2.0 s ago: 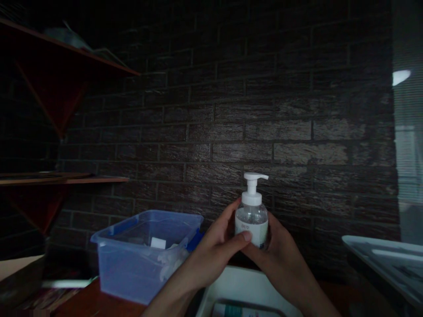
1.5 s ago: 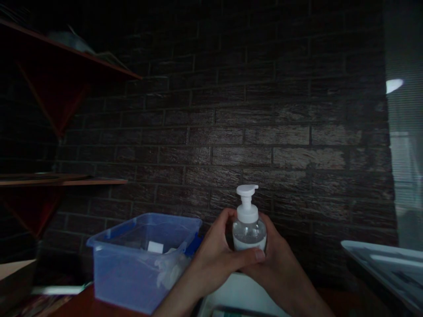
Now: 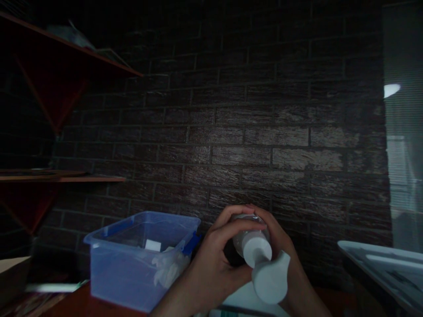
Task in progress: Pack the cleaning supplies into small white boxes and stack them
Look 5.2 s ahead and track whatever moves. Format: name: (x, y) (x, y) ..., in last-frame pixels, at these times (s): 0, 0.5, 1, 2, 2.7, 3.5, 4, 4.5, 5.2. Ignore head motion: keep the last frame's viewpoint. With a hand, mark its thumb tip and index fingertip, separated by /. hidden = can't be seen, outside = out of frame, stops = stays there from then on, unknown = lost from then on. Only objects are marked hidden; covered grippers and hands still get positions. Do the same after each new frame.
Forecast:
clear pump bottle with white pump: (256, 247) (253, 240) (254, 241) (252, 232) (243, 233) (242, 233) (246, 231) (247, 230) (255, 236)
left hand: (268, 273)/(269, 233) (263, 262)/(261, 227) (264, 263)/(262, 227) (266, 252)/(262, 217) (245, 223)/(246, 210) (242, 223)/(238, 201) (244, 220)/(246, 212) (257, 238)/(251, 208) (265, 252)/(266, 220)
right hand: (250, 242)/(247, 211) (247, 243)/(249, 210) (247, 243)/(249, 211) (241, 250)/(246, 217) (234, 252)/(235, 225) (232, 251)/(240, 224) (234, 254)/(239, 233) (241, 249)/(245, 224) (252, 241)/(253, 211)

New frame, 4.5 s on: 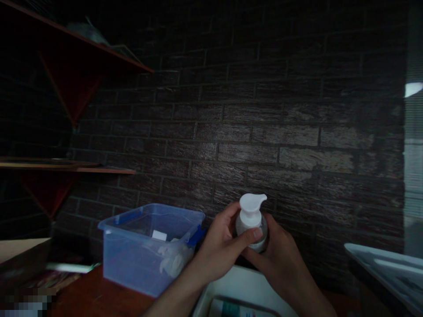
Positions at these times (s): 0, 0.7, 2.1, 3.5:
clear pump bottle with white pump: (252, 225) (260, 231) (227, 224) (233, 215)
left hand: (262, 233)/(258, 204) (270, 247)/(272, 216) (221, 199)/(232, 190) (245, 231)/(239, 201)
right hand: (245, 243)/(249, 220) (257, 237)/(258, 207) (235, 258)/(238, 213) (253, 244)/(249, 229)

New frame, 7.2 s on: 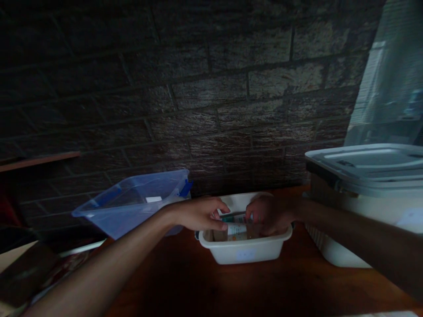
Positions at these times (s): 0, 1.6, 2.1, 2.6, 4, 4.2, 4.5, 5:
small white plastic box: (243, 234) (249, 233) (253, 233) (247, 235) (241, 224) stops
white disposable glove: (174, 209) (174, 209) (174, 209) (174, 209) (174, 201) (174, 199) (163, 178) (182, 161)
right hand: (265, 235)/(249, 224) (281, 212)/(278, 199) (287, 217)/(283, 217) (248, 199)/(245, 191) unknown

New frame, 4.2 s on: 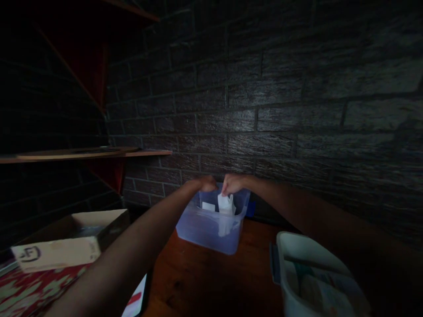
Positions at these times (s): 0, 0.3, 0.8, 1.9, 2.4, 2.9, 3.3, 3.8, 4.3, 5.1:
white disposable glove: (226, 210) (223, 186) (260, 178) (314, 240) (322, 242) (327, 238) (307, 222) (327, 234) (317, 225) (341, 211)
left hand: (220, 182)/(219, 180) (211, 160)/(207, 164) (292, 124)/(285, 136) (338, 184)/(332, 193) (338, 187)/(330, 198) (369, 196)/(367, 207) (350, 188)/(340, 185) (361, 192)/(357, 205) (349, 190)/(340, 186) (365, 215)/(357, 216)
right hand: (218, 189)/(219, 187) (220, 163)/(221, 160) (279, 120)/(274, 126) (370, 187)/(354, 201) (389, 182)/(375, 197) (399, 180)/(386, 190) (375, 184)/(361, 207) (404, 178)/(389, 201) (380, 187)/(359, 201) outside/(413, 193)

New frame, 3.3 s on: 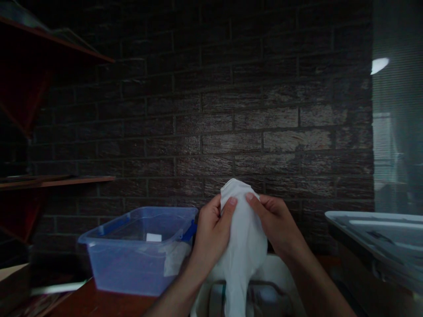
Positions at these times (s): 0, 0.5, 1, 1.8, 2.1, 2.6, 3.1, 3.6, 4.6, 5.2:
white disposable glove: (241, 240) (256, 248) (251, 241) (268, 222) (276, 223) (263, 229) (264, 231) (260, 231) (225, 217) (212, 215)
left hand: (236, 199)/(240, 198) (243, 202)/(250, 213) (238, 201)/(242, 199) (250, 222)/(251, 224) (250, 226)/(248, 237) (254, 223)/(260, 229) (258, 254)/(259, 247) (230, 302)/(253, 266) (214, 190)/(215, 190) (205, 188)/(206, 191)
right hand: (249, 194)/(248, 215) (263, 187)/(264, 207) (252, 196)/(250, 210) (280, 182)/(276, 198) (293, 180)/(283, 189) (269, 185)/(266, 202) (281, 182)/(273, 195) (276, 185)/(270, 198) (229, 237)/(238, 251) (227, 240)/(232, 261)

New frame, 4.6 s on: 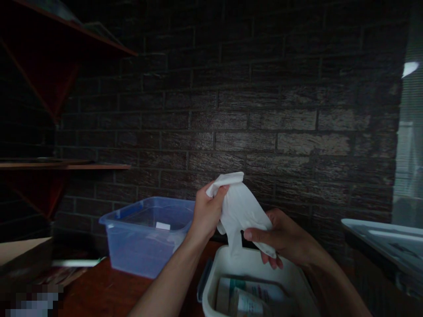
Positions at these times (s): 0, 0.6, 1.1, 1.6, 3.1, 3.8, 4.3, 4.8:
white disposable glove: (240, 212) (227, 209) (234, 230) (225, 214) (265, 239) (260, 235) (246, 227) (262, 217)
left hand: (230, 185)/(230, 185) (221, 183)/(220, 186) (238, 190)/(235, 193) (224, 184)/(223, 186) (254, 200)/(258, 197) (234, 185)/(234, 198) (250, 169)/(247, 179) (271, 151)/(267, 163)
right hand: (245, 231)/(252, 246) (243, 234)/(246, 255) (245, 238)/(235, 217) (243, 248)/(252, 264) (261, 200)/(255, 206) (249, 219)/(246, 224) (254, 249)/(246, 243) (264, 251)/(277, 263)

